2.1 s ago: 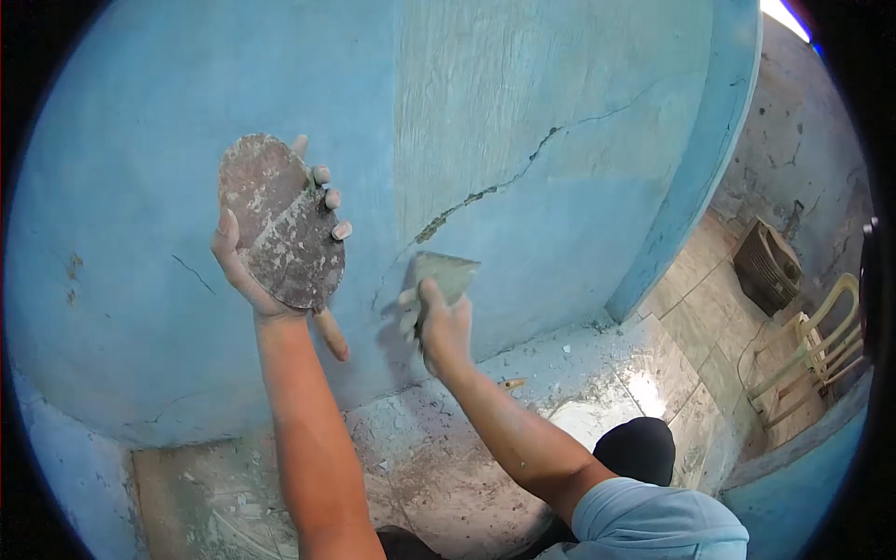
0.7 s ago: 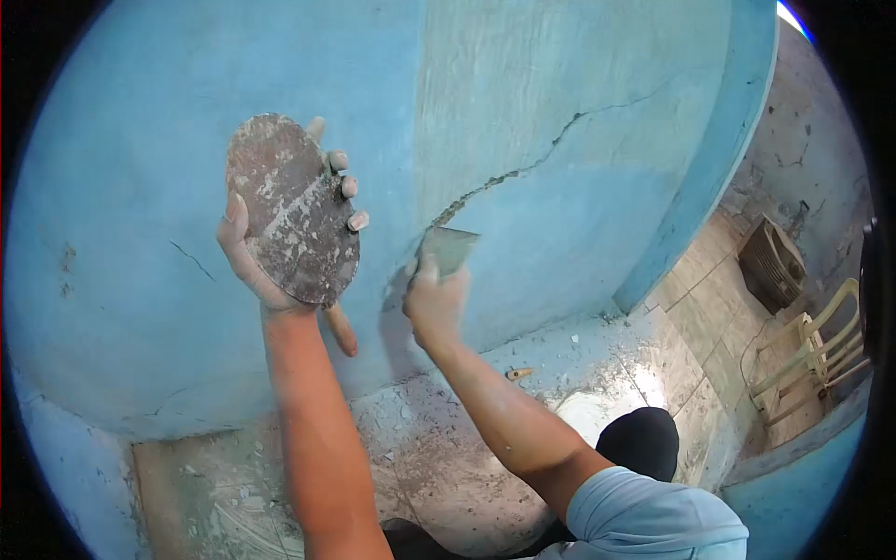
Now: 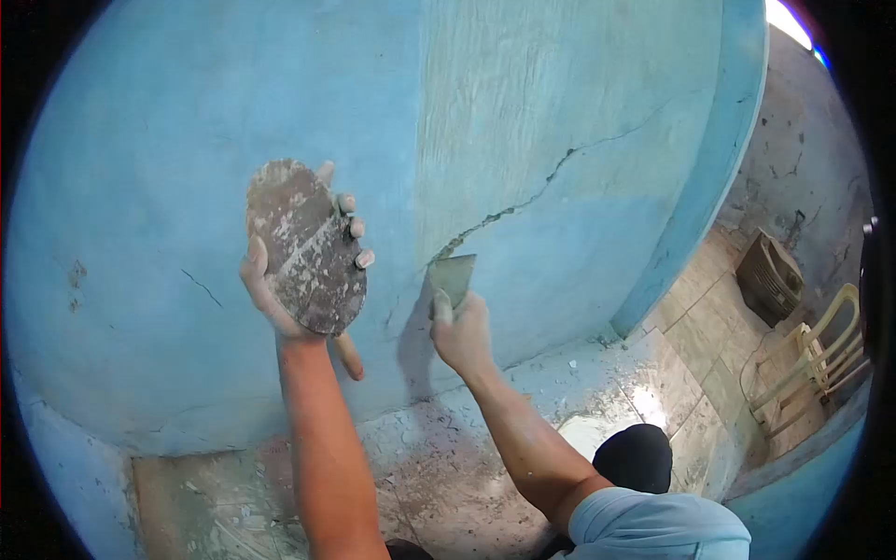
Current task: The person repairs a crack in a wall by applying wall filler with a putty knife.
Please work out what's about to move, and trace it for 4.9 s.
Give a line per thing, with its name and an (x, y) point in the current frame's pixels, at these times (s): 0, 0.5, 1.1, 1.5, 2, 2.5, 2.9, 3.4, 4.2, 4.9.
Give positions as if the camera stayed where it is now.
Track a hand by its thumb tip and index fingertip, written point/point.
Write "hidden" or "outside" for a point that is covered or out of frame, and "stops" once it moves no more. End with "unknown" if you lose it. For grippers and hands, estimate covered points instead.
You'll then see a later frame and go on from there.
rounded masonry trowel with wooden handle: (308, 251) (301, 249) (303, 251) (293, 255) (291, 257) (333, 247) (315, 252) (315, 248) (306, 243) (320, 240)
metal putty knife: (449, 279) (482, 317) (456, 293) (446, 295) (501, 279) (590, 194) (548, 222) (540, 227) (535, 218) (534, 194)
left hand: (243, 239)/(328, 171) (241, 240)/(316, 171) (239, 240)/(320, 170) (226, 243)/(311, 170) (225, 247)/(307, 169) (275, 230)/(351, 167) (253, 235)/(335, 163) (254, 234)/(339, 163) (249, 238)/(334, 168) (277, 230)/(345, 165)
right hand: (438, 292)/(437, 303) (464, 322)/(455, 337) (438, 296)/(424, 308) (428, 296)/(419, 304) (484, 286)/(483, 279) (581, 199)/(571, 197) (540, 224)/(522, 224) (550, 239)/(533, 203) (551, 224)/(519, 194) (545, 216)/(542, 199)

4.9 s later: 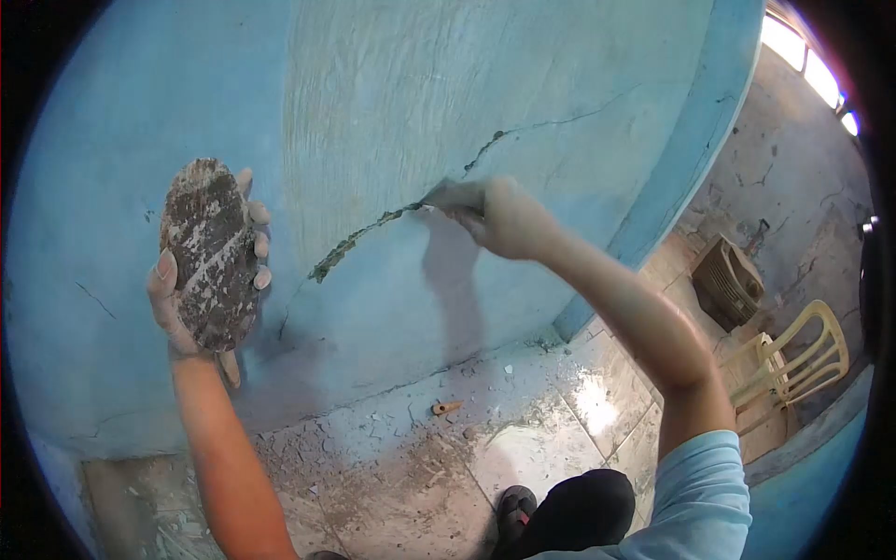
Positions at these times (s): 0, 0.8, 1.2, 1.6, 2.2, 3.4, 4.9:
metal putty knife: (451, 200) (452, 211) (431, 240) (458, 223) (466, 213) (446, 223) (459, 221)
left hand: (163, 253)/(244, 178) (164, 252)/(243, 180) (165, 256)/(244, 178) (164, 256)/(248, 180) (163, 259)/(248, 181) (182, 255)/(250, 177) (177, 256)/(253, 182)
right hand: (461, 224)/(460, 205) (470, 217)/(461, 202) (467, 237)/(453, 217) (476, 219)/(461, 202) (491, 216)/(461, 191) (476, 224)/(487, 221) (489, 223)/(469, 202)

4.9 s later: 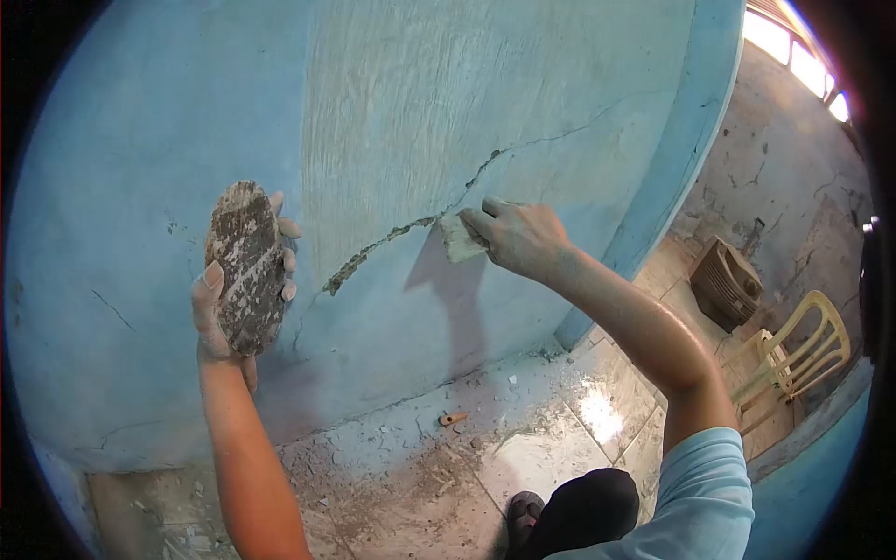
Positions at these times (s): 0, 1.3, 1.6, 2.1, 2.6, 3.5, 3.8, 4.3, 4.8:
rounded masonry trowel with wooden handle: (246, 270) (243, 278) (243, 278) (245, 278) (251, 278) (267, 279) (269, 279) (271, 279) (284, 282)
metal putty knife: (462, 235) (487, 210) (475, 238) (462, 239) (515, 242) (484, 237) (483, 235) (470, 221) (483, 225)
left hand: (211, 263)/(275, 200) (212, 257)/(263, 197) (209, 257)/(265, 197) (213, 260)/(269, 198) (214, 263)/(268, 198) (243, 270)/(280, 202) (244, 268)/(281, 200) (250, 271)/(281, 203) (269, 272)/(295, 206)
right hand: (490, 236)/(471, 217) (477, 219)/(473, 237) (467, 234)/(454, 244) (461, 236)/(447, 242) (499, 229)/(479, 232) (479, 228)/(462, 231) (479, 229)/(461, 235) (465, 224)/(457, 225) (472, 224)/(460, 225)

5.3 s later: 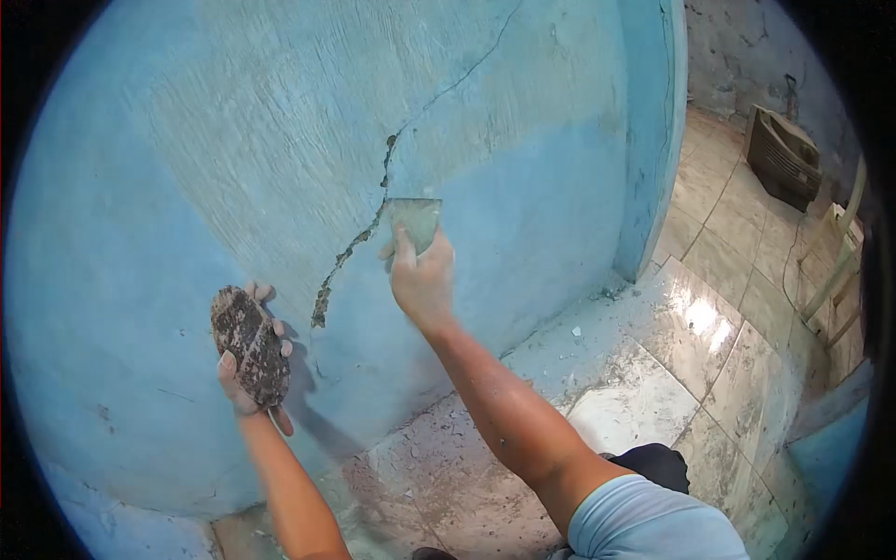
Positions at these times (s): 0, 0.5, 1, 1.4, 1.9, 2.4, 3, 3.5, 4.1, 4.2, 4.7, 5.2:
metal putty knife: (413, 223) (419, 215) (402, 212) (399, 200) (415, 166) (409, 206) (392, 204) (428, 200) (435, 147) (434, 145) (412, 129) (409, 124)
right hand: (400, 228)/(400, 223) (400, 219)/(396, 224) (396, 226)/(396, 213) (401, 211)/(402, 194) (414, 166)/(419, 165) (402, 208)/(394, 226) (384, 208)/(392, 201) (407, 207)/(409, 204) (428, 152)/(451, 125) (427, 150)/(451, 118) (413, 140)/(430, 98) (402, 143)/(391, 108)

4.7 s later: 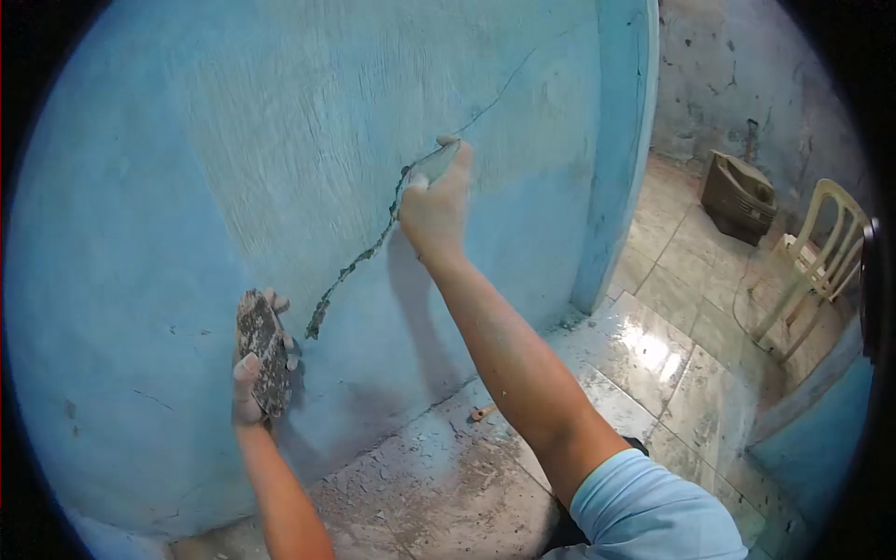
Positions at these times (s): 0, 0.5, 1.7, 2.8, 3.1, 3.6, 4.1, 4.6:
rounded masonry trowel with wooden handle: (263, 358) (252, 358) (258, 357) (257, 360) (258, 361) (257, 360) (250, 351) (253, 331)
metal putty knife: (433, 167) (433, 162) (434, 167) (439, 168) (446, 139) (445, 154) (451, 168) (442, 154)
left hand: (251, 354)/(264, 293) (231, 358)/(259, 294) (237, 351)/(260, 294) (236, 354)/(261, 297) (236, 347)/(257, 296) (236, 353)/(261, 299) (233, 357)/(255, 291) (234, 343)/(252, 263)
right hand: (433, 176)/(451, 142) (425, 178)/(418, 146) (417, 171)/(412, 166) (422, 172)/(419, 164) (439, 156)/(434, 158) (444, 162)/(439, 157) (458, 161)/(445, 156) (439, 160)/(444, 155)

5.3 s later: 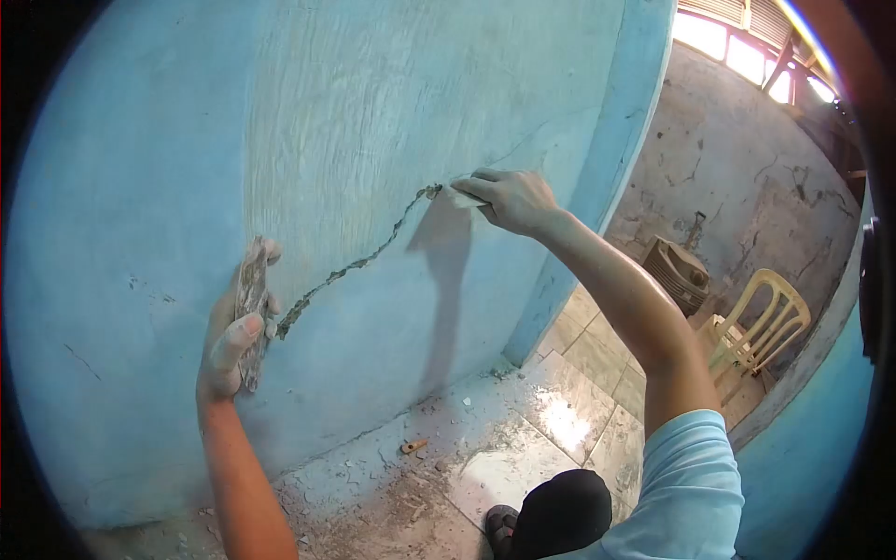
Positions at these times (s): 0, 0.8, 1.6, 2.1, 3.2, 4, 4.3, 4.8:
rounded masonry trowel with wooden handle: (251, 316) (249, 310) (255, 313) (255, 312) (263, 314) (276, 313) (274, 317) (268, 313)
metal putty knife: (466, 196) (478, 194) (469, 190) (480, 189) (472, 190) (469, 185) (473, 189) (482, 184)
left hand: (250, 321)/(262, 247) (245, 333)/(264, 255) (254, 332)/(266, 260) (256, 335)/(272, 258) (272, 336)/(277, 257) (293, 338)/(286, 249) (289, 339)/(281, 251) (280, 338)/(284, 259)
right hand: (477, 198)/(458, 184) (484, 192)/(458, 178) (480, 189)/(464, 182) (490, 190)/(461, 175) (484, 184)/(478, 182) (480, 185)/(482, 190) (485, 184)/(477, 180) (494, 181)/(475, 172)

